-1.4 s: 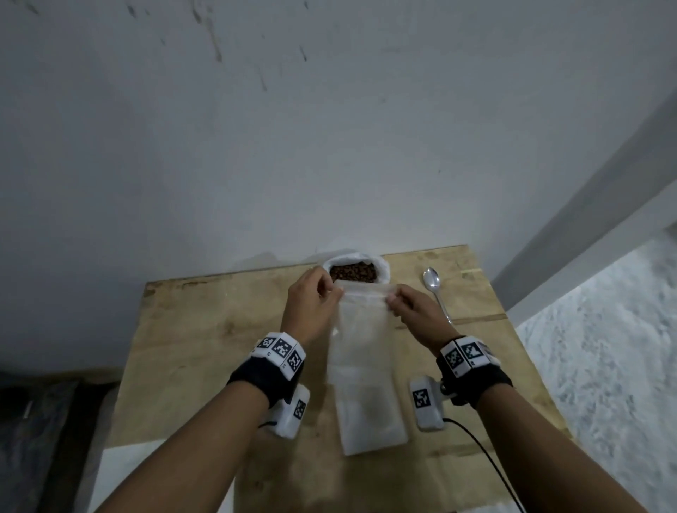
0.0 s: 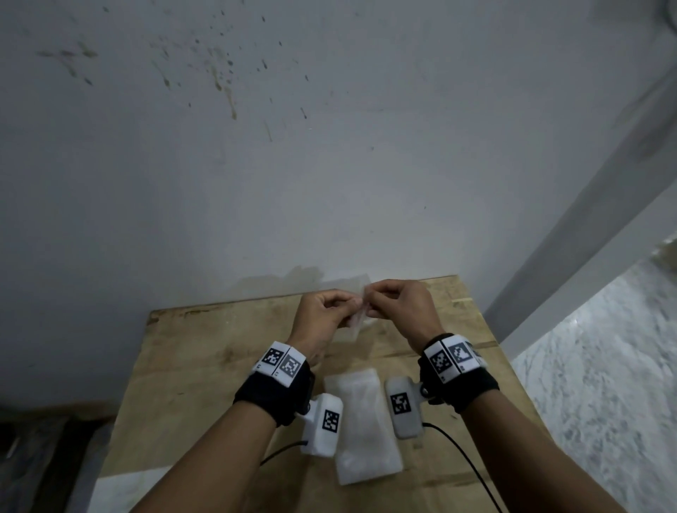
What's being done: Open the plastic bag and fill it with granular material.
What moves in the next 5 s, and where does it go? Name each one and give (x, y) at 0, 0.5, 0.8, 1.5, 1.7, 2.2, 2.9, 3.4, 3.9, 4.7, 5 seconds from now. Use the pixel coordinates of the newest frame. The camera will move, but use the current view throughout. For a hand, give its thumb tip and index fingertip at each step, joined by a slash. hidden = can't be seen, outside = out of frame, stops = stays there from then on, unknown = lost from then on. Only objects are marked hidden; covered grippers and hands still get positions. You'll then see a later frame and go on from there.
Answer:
clear zip plastic bag: (353, 310) (353, 306) (348, 303) (350, 301) (351, 302) (354, 307) (347, 306) (348, 302) (346, 321) (320, 319) (305, 316)
metal spoon: (428, 314) (428, 314) (428, 314) (428, 314) (428, 314) hidden hidden hidden (430, 324) (409, 289) (388, 291)
left hand: (359, 303)/(360, 304) (346, 292)/(348, 293) (349, 286)/(345, 285) (341, 295)/(343, 277) (341, 295)/(343, 277) (353, 289)/(347, 283) (341, 291)/(340, 289) (366, 328)/(344, 273) (363, 339)/(342, 290) (336, 338)/(316, 292) (322, 331)/(300, 287)
right hand: (369, 295)/(366, 294) (364, 293)/(361, 288) (352, 294)/(350, 296) (366, 296)/(357, 285) (357, 292)/(356, 289) (368, 296)/(360, 304) (357, 292)/(356, 295) (360, 289)/(357, 290) (442, 353)/(445, 352) (433, 299)/(432, 298) (406, 288)/(406, 285)

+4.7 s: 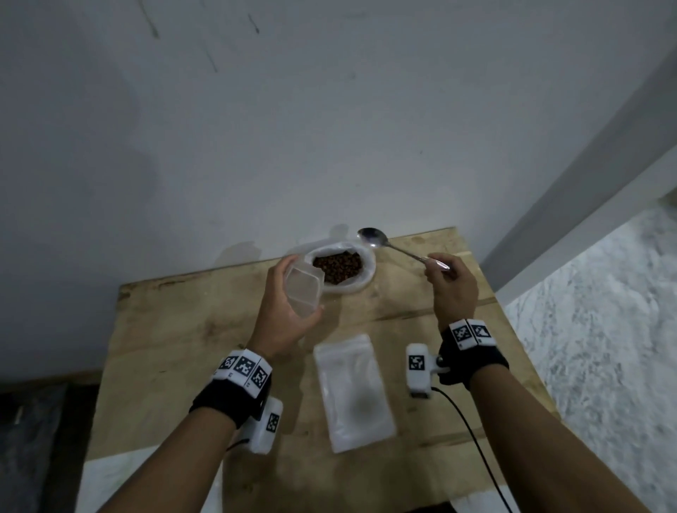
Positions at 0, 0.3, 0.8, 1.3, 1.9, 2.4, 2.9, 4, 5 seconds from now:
clear zip plastic bag: (304, 290) (287, 287) (285, 278) (292, 276) (290, 276) (307, 271) (316, 264) (283, 273) (305, 268)
metal spoon: (402, 251) (377, 253) (363, 257) (366, 252) (361, 261) (370, 253) (357, 230) (353, 260) (366, 238)
left hand: (322, 309)/(297, 260) (307, 301)/(278, 255) (306, 293)/(277, 248) (309, 292)/(284, 245) (309, 290)/(283, 244) (325, 288)/(296, 244) (331, 278)/(303, 236) (303, 287)/(271, 249) (326, 285)/(295, 244)
right hand: (429, 260)/(428, 258) (399, 248)/(399, 244) (387, 252)/(379, 256) (391, 247)/(384, 250) (384, 256)/(374, 262) (402, 249)/(393, 253) (394, 217)/(383, 222) (378, 256)/(368, 260) (402, 231)/(395, 235)

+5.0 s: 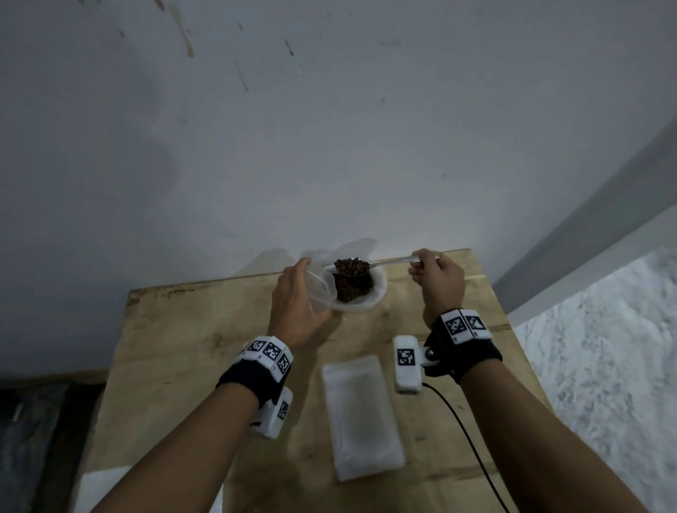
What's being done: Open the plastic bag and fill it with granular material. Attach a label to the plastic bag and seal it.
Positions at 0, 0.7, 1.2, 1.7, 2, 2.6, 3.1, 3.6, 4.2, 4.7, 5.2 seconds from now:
clear zip plastic bag: (319, 287) (311, 281) (295, 287) (300, 286) (307, 287) (326, 278) (308, 282) (295, 292) (321, 299) (334, 321) (314, 431)
metal spoon: (385, 262) (376, 238) (375, 283) (381, 283) (387, 280) (363, 247) (388, 244) (370, 290) stops
left hand: (341, 306)/(310, 261) (328, 299)/(298, 252) (319, 300)/(284, 259) (322, 301)/(290, 258) (328, 305)/(298, 262) (342, 290)/(313, 242) (327, 295)/(295, 249) (315, 307)/(284, 262) (339, 319)/(312, 263) (336, 343)/(320, 291) (290, 407)/(300, 381)
right hand: (420, 255)/(412, 258) (411, 223)/(403, 228) (395, 278)/(386, 280) (409, 276)/(399, 278) (417, 272)/(409, 275) (397, 224)/(386, 231) (432, 231)/(419, 235) (392, 286)/(388, 292) (340, 272)/(342, 272) (360, 311)/(351, 291) (349, 372)/(351, 365)

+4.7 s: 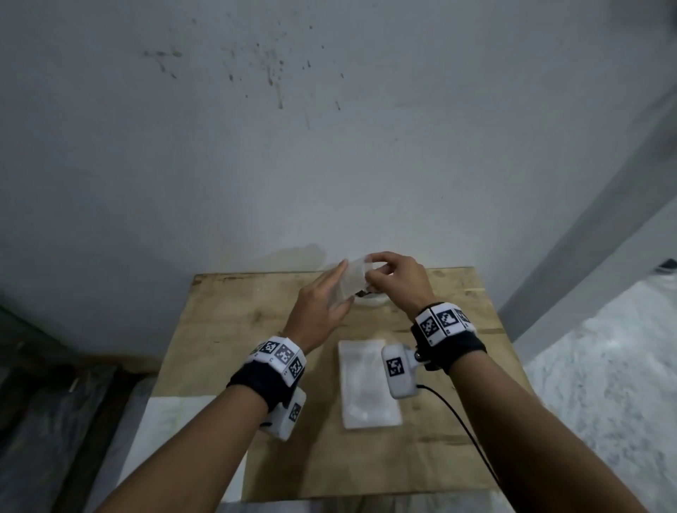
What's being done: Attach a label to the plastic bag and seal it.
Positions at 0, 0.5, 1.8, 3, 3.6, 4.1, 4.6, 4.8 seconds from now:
clear zip plastic bag: (351, 282) (332, 345) (283, 333) (194, 380) (82, 405) (84, 406) (93, 404) (104, 392)
small white label: hidden hidden hidden hidden hidden (176, 409) (182, 402) (182, 375)
left hand: (352, 298)/(344, 259) (318, 324)/(326, 309) (286, 300)/(283, 297) (168, 344)/(170, 341) (59, 380)/(56, 378) (62, 380)/(57, 383) (74, 377)/(68, 382) (84, 364)/(80, 372)
right hand: (371, 276)/(365, 263) (359, 304)/(361, 302) (297, 296)/(299, 298) (229, 336)/(232, 335) (189, 417)/(192, 410) (173, 413)/(181, 410) (185, 400)/(186, 401) (188, 376)/(188, 379)

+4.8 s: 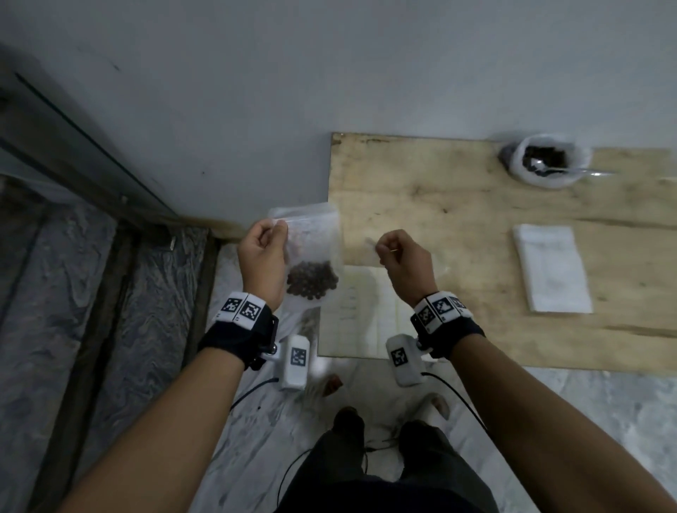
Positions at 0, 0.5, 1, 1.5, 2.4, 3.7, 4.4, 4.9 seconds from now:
clear zip plastic bag: (310, 254) (431, 199) (529, 180) (533, 186) (529, 188) (462, 204) (459, 192) (439, 175)
small white label: (373, 244) (450, 149) (521, 126) (527, 131) (532, 132) (471, 157) (465, 159) (439, 149)
left hand: (282, 223)/(285, 231) (412, 140)/(416, 151) (518, 110)/(521, 114) (523, 118)/(523, 120) (527, 119)/(529, 123) (466, 150)/(457, 142) (445, 168)/(446, 171) (421, 158)/(430, 159)
right hand: (380, 245)/(381, 249) (473, 145)/(469, 149) (557, 115)/(547, 119) (559, 124)/(557, 124) (559, 121)/(562, 123) (497, 149)/(508, 181) (546, 205)/(542, 210) (555, 248)/(573, 243)

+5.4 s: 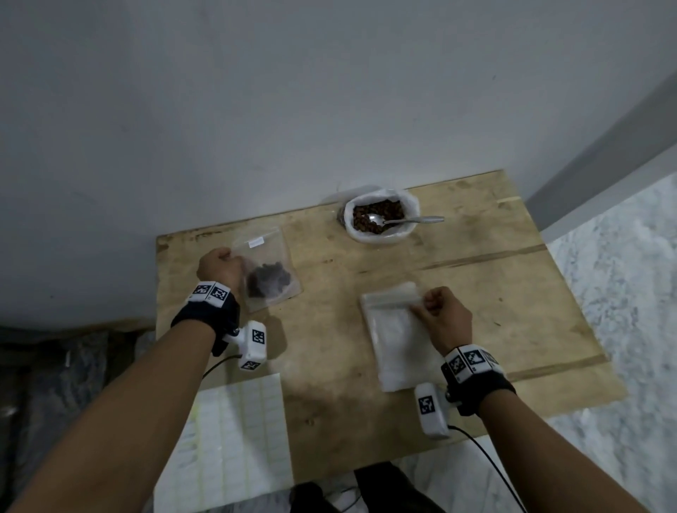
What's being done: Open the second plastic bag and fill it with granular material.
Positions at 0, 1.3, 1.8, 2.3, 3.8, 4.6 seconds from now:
clear zip plastic bag: (400, 335) (358, 244) (438, 228) (485, 215) (415, 214) (380, 228)
left hand: (236, 261)/(231, 252) (373, 234)/(365, 236) (406, 198)/(407, 190) (426, 189)/(431, 183) (370, 173)/(373, 162) (393, 243)/(368, 184)
right hand: (412, 307)/(424, 305) (374, 204)/(387, 208) (417, 194)/(418, 184) (443, 179)/(437, 173) (399, 207)/(397, 199) (390, 202)/(385, 197)

